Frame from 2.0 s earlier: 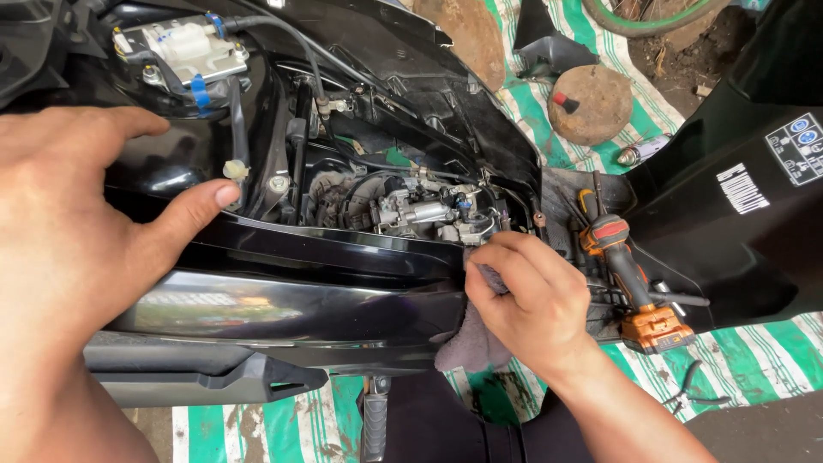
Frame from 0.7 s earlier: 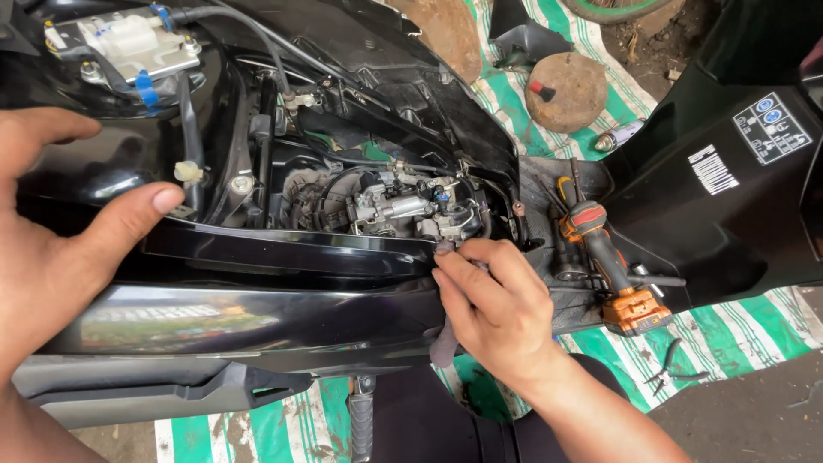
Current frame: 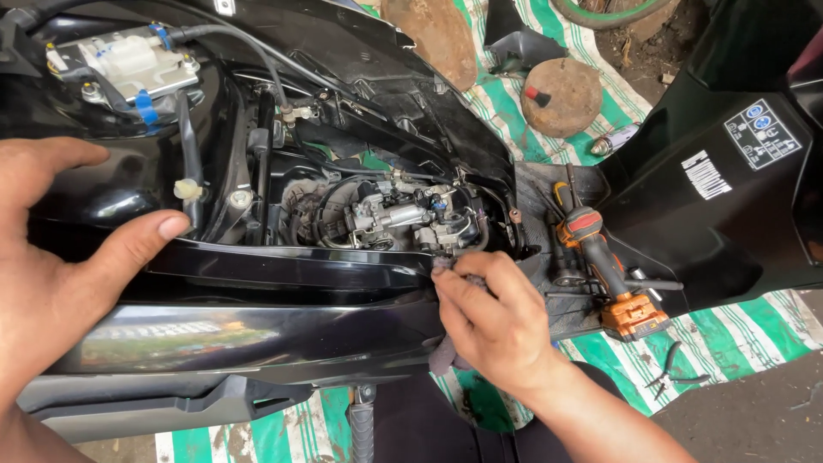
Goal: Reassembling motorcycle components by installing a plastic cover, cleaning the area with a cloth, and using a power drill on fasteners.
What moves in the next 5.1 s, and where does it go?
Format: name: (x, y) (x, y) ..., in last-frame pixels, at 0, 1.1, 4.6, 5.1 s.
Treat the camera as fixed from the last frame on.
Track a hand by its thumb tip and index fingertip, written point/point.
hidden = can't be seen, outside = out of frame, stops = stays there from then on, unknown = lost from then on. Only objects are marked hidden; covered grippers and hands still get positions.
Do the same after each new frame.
purple-gray cloth: (445, 350) (467, 338) (552, 280) (527, 278)
right hand: (446, 281)/(442, 270) (470, 297)/(456, 283) (565, 265)/(566, 261) (505, 220)/(511, 232)

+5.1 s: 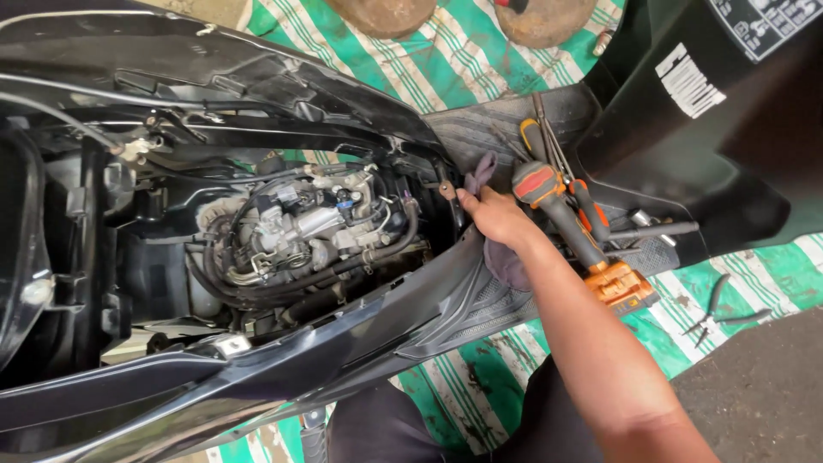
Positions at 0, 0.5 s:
purple-gray cloth: (499, 251) (501, 223)
right hand: (455, 190)/(478, 197) (510, 217)/(499, 212)

